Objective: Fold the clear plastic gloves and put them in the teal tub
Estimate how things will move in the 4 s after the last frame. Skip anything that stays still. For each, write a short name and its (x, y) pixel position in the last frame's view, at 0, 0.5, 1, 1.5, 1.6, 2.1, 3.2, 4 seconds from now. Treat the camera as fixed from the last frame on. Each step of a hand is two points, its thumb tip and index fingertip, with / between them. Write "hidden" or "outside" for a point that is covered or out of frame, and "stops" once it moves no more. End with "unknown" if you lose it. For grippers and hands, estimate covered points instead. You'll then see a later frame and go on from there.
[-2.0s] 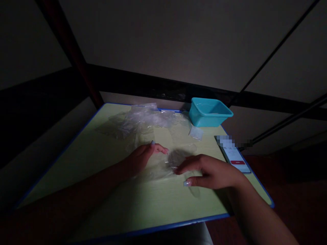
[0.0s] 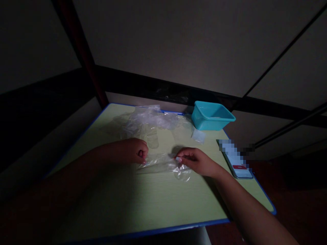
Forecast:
clear plastic glove: (165, 165) (164, 163) (164, 163) (164, 163) (164, 162) (169, 164) (174, 161) (175, 160)
left hand: (145, 163)/(140, 162) (145, 156)/(140, 158) (149, 154)/(140, 156) (148, 152)/(141, 156) (148, 151)/(141, 155) (171, 178)/(176, 156) (171, 187)/(175, 162) (170, 186)/(177, 163)
right hand: (177, 160)/(177, 165) (177, 158)/(180, 165) (176, 159)/(179, 165) (175, 159)/(173, 162) (175, 159)/(172, 161) (175, 161)/(171, 163) (188, 167)/(183, 161) (194, 151)/(191, 150)

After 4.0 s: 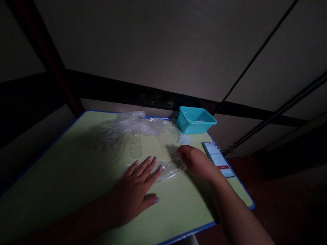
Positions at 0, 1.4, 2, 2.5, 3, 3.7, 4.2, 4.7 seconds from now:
right hand: (181, 158)/(177, 157) (181, 161)/(182, 162) (187, 158)/(189, 160) (193, 170)/(192, 167) (195, 174)/(197, 173) (193, 171)/(196, 172) (194, 166)/(198, 167) (150, 207)/(153, 174)

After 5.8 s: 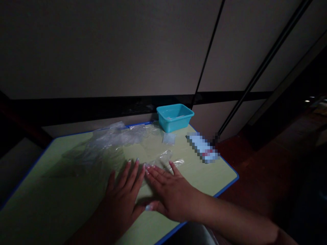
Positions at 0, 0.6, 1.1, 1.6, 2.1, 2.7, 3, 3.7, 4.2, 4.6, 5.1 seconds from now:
clear plastic glove: (151, 164) (147, 167) (147, 175) (148, 174) (147, 172) (150, 172) (150, 171) (141, 178) (145, 177) (144, 177) (148, 173)
left hand: (148, 197)/(145, 169) (140, 189)/(138, 168) (142, 190)/(138, 168) (144, 187)/(142, 165) (146, 191)/(144, 167) (144, 189)/(143, 167) (142, 185)/(139, 165) (123, 172)/(120, 176) (129, 176)/(121, 181) (130, 174)/(123, 180) (133, 175)/(128, 170)
right hand: (148, 204)/(147, 170) (136, 202)/(138, 166) (161, 167)/(157, 152) (157, 173)/(155, 151) (142, 181)/(143, 158) (162, 170)/(160, 151) (168, 165)/(165, 149) (149, 198)/(143, 164) (147, 197)/(148, 163) (148, 187)/(152, 159) (148, 186)/(151, 158)

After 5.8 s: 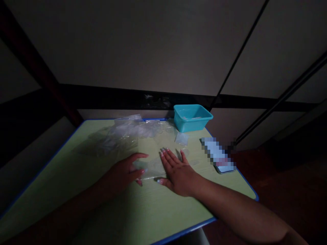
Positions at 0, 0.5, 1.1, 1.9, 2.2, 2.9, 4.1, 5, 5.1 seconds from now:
clear plastic glove: (156, 167) (158, 167) (153, 172) (148, 170) (143, 170) (158, 161) (162, 167) (165, 166) (165, 166)
left hand: (146, 169)/(147, 157) (146, 169)/(148, 159) (145, 169)/(148, 160) (145, 169)/(149, 158) (148, 173)/(151, 161) (144, 167)/(145, 154) (152, 174)/(153, 161) (153, 174)/(157, 158) (153, 174)/(157, 158)
right hand: (157, 182)/(161, 155) (157, 182)/(164, 154) (149, 195)/(153, 161) (145, 208)/(148, 160) (147, 192)/(142, 173) (155, 177)/(146, 172) (164, 151)/(168, 158) (175, 160)/(177, 162) (177, 161)/(179, 163)

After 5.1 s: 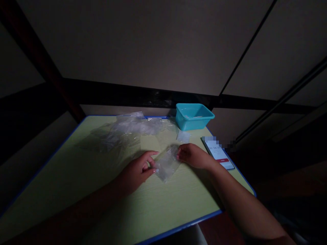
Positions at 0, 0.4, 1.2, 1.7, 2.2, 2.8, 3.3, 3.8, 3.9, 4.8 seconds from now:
clear plastic glove: (167, 163) (168, 164) (170, 164) (170, 165) (172, 164) (173, 164) stops
left hand: (155, 170)/(159, 156) (157, 174)/(162, 163) (158, 203)/(172, 184) (157, 191)/(170, 175) (158, 198)/(172, 182) (159, 199)/(172, 179) (159, 199)/(173, 180) (159, 199)/(172, 178) stops
right hand: (178, 159)/(180, 160) (180, 158)/(181, 161) (182, 156)/(185, 160) (182, 156)/(184, 158) (185, 155)/(186, 157) (185, 154)/(186, 156) (185, 154)/(186, 156) (185, 154)/(187, 156) (185, 154)/(187, 156) (186, 147)/(188, 148)

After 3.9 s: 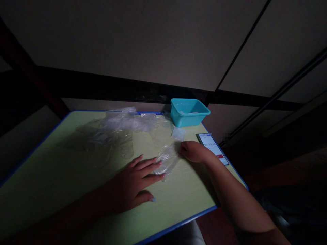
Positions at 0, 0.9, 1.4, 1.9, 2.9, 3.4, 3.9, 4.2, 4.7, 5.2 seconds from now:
clear plastic glove: (168, 161) (168, 159) (165, 162) (166, 166) (164, 166) stops
right hand: (180, 151)/(181, 153) (181, 144)/(183, 145) (164, 159)/(158, 143) (163, 159)/(157, 145) (161, 162)/(156, 145) stops

